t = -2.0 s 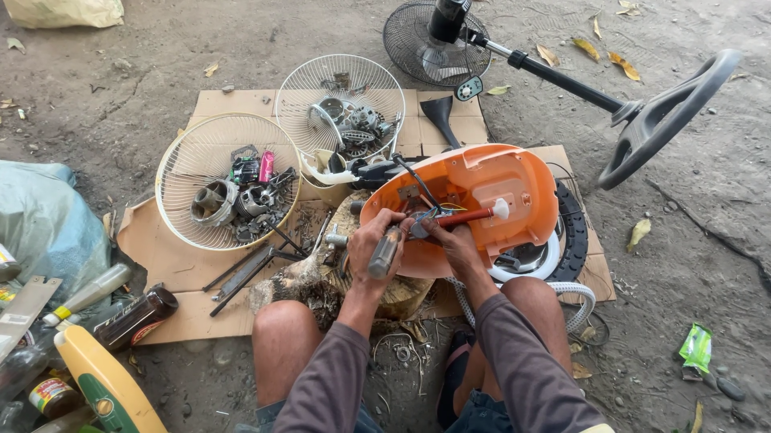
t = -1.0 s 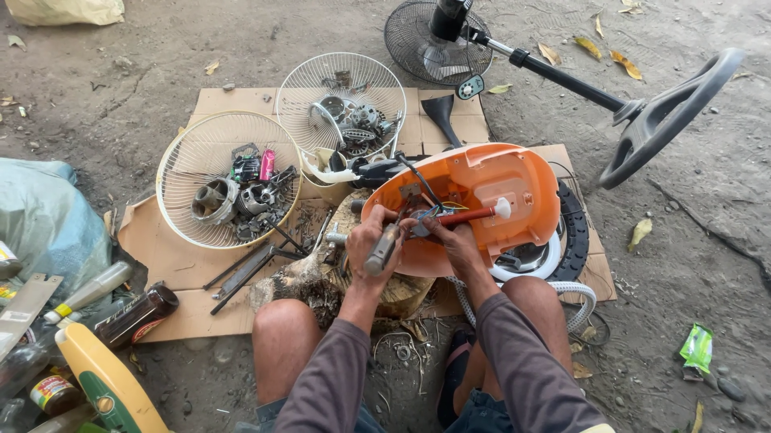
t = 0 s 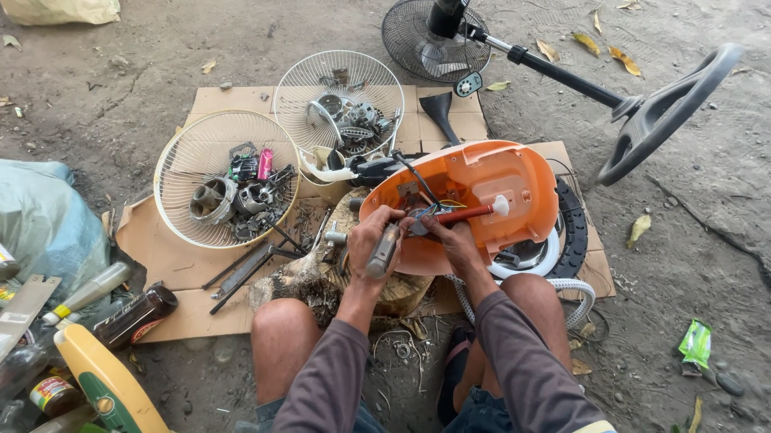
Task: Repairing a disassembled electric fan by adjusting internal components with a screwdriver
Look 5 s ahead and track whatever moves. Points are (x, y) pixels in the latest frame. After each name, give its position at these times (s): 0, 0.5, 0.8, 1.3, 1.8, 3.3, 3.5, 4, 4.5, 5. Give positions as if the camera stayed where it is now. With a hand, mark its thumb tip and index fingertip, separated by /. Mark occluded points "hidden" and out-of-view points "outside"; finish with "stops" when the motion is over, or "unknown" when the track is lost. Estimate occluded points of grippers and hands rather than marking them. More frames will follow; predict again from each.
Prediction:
orange plastic appliance housing: (461, 202) (460, 203) (462, 203) (461, 204) (459, 203) (452, 213) (451, 211) (443, 213) stops
clear-handled screwdriver: (385, 247) (378, 237) (389, 248) (388, 243) (381, 245) (392, 230) (392, 231) (373, 215) stops
left hand: (412, 217)/(404, 216) (407, 214)/(396, 214) (416, 221)/(409, 212) (406, 217)/(400, 219) (409, 215)/(391, 228) (399, 216)/(401, 209) (397, 215)/(400, 209) (386, 215)/(381, 229) stops
right hand: (423, 218)/(437, 215) (422, 220)/(435, 215) (423, 220)/(438, 215) (423, 220)/(437, 216) (423, 220)/(435, 217) (406, 240)/(422, 227) (405, 241)/(423, 223) (395, 248)/(412, 231) (398, 241)/(409, 237) (396, 238)/(410, 241)

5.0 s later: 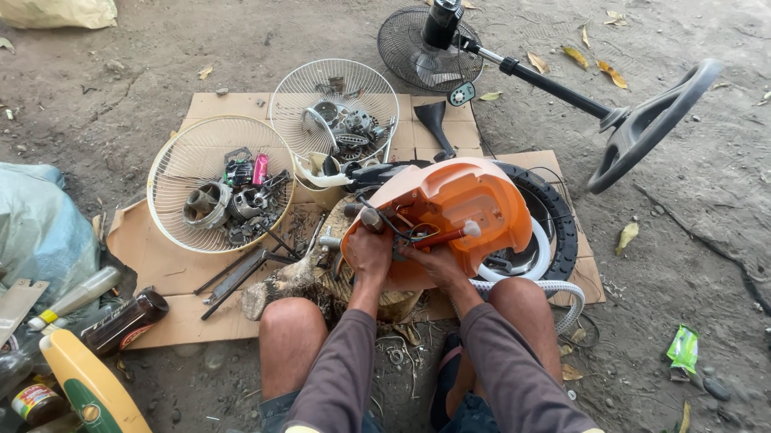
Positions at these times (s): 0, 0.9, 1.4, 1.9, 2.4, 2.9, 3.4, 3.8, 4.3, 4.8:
orange plastic appliance housing: (440, 220) (440, 219) (440, 220) (446, 219) (463, 218) (470, 222) (467, 223) stops
clear-handled screwdriver: (373, 223) (372, 223) (374, 227) (387, 244) (392, 260) (411, 255) (414, 256) stops
left hand: (387, 219)/(379, 233) (387, 223)/(378, 237) (389, 221)/(381, 234) (404, 228)/(395, 221) (427, 251)/(405, 227) (429, 251)/(419, 228) (429, 258)/(424, 236) (428, 257)/(424, 235) (427, 255)/(425, 234) (426, 262)/(433, 240)
right hand: (392, 243)/(406, 247) (398, 250)/(413, 237) (396, 252)/(412, 236) (407, 243)/(418, 234) (430, 215)/(437, 223) (437, 210)/(442, 220) (435, 213)/(440, 221) (431, 218)/(434, 223) stops

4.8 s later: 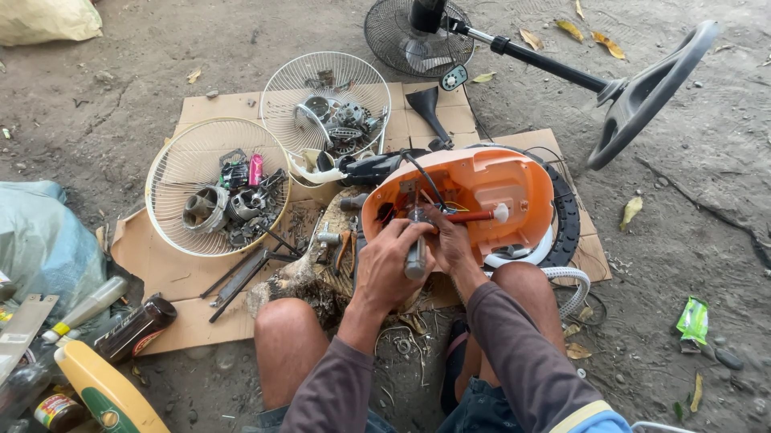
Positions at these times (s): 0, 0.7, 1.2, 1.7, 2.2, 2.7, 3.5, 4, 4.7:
left hand: (424, 250)/(430, 228) (434, 242)/(430, 219) (425, 238)/(421, 222) (430, 240)/(428, 226) (421, 243)/(434, 234) (419, 245)/(440, 233) (422, 245)/(417, 237) (420, 242)/(423, 231) (419, 239)/(431, 234)

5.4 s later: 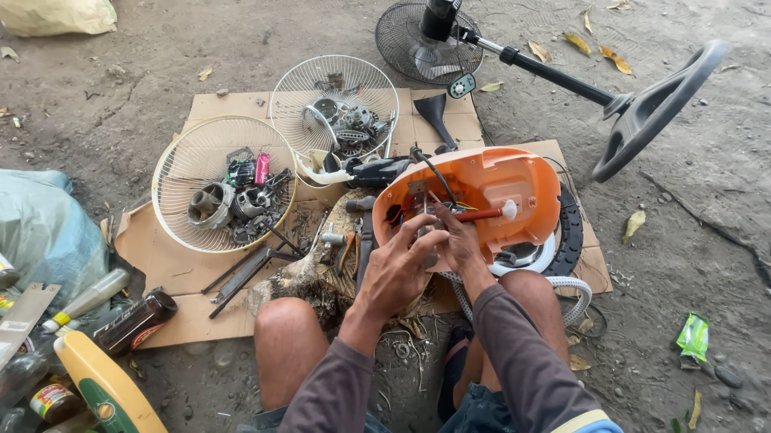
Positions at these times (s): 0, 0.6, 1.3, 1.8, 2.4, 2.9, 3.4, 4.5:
clear-handled screwdriver: (426, 241) (428, 239) (435, 242) (436, 239) (436, 247) (442, 246) (439, 244) (429, 233)
left hand: (426, 246)/(447, 232) (425, 250)/(452, 244) (444, 263)/(457, 245) (444, 260)/(467, 251) (454, 271)/(444, 256) (453, 272)/(465, 252) (454, 266)/(448, 252) (441, 257)/(450, 248)

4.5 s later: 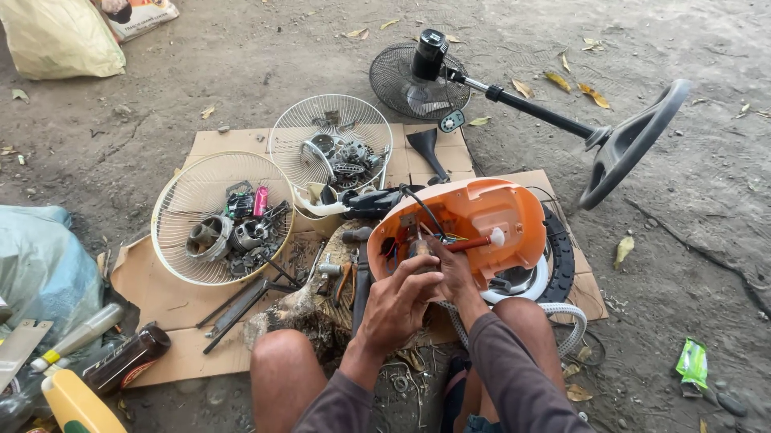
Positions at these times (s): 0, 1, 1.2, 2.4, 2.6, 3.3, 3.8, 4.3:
left hand: (435, 285)/(444, 276) (433, 284)/(452, 274) (430, 284)/(450, 275) (439, 288)/(455, 276) (439, 287)/(454, 276) (450, 295)/(460, 281) (442, 292)/(457, 277) (448, 293)/(455, 286)

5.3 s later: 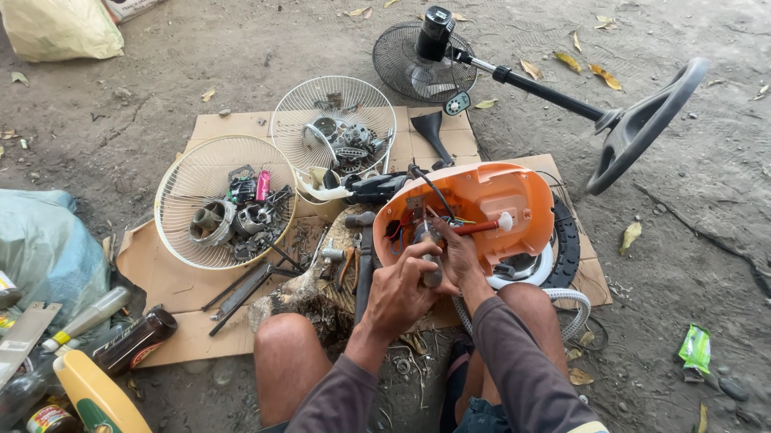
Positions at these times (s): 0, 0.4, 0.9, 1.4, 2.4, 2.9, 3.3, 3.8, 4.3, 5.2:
orange plastic appliance housing: (465, 221) (463, 221) (466, 221) (465, 221) (521, 226) (468, 228) stops
clear-handled screwdriver: (430, 260) (435, 258) (435, 257) (435, 259) (484, 249) (434, 252) stops
left hand: (453, 280)/(436, 267) (449, 281)/(444, 267) (447, 277)/(438, 262) (450, 279)/(438, 263) (489, 282)/(498, 261) (447, 289)/(460, 271) (449, 292)/(462, 271) (451, 293)/(464, 277) (455, 297)/(453, 283) (445, 297)/(455, 279)
right hand: (430, 222)/(433, 228) (430, 223)/(433, 231) (433, 219)/(436, 225) (431, 218)/(436, 228) (466, 233)/(459, 233) (442, 234)/(437, 235) (439, 235)/(438, 238) (438, 238)/(431, 240) (438, 236)/(435, 236) (439, 234)/(434, 234)

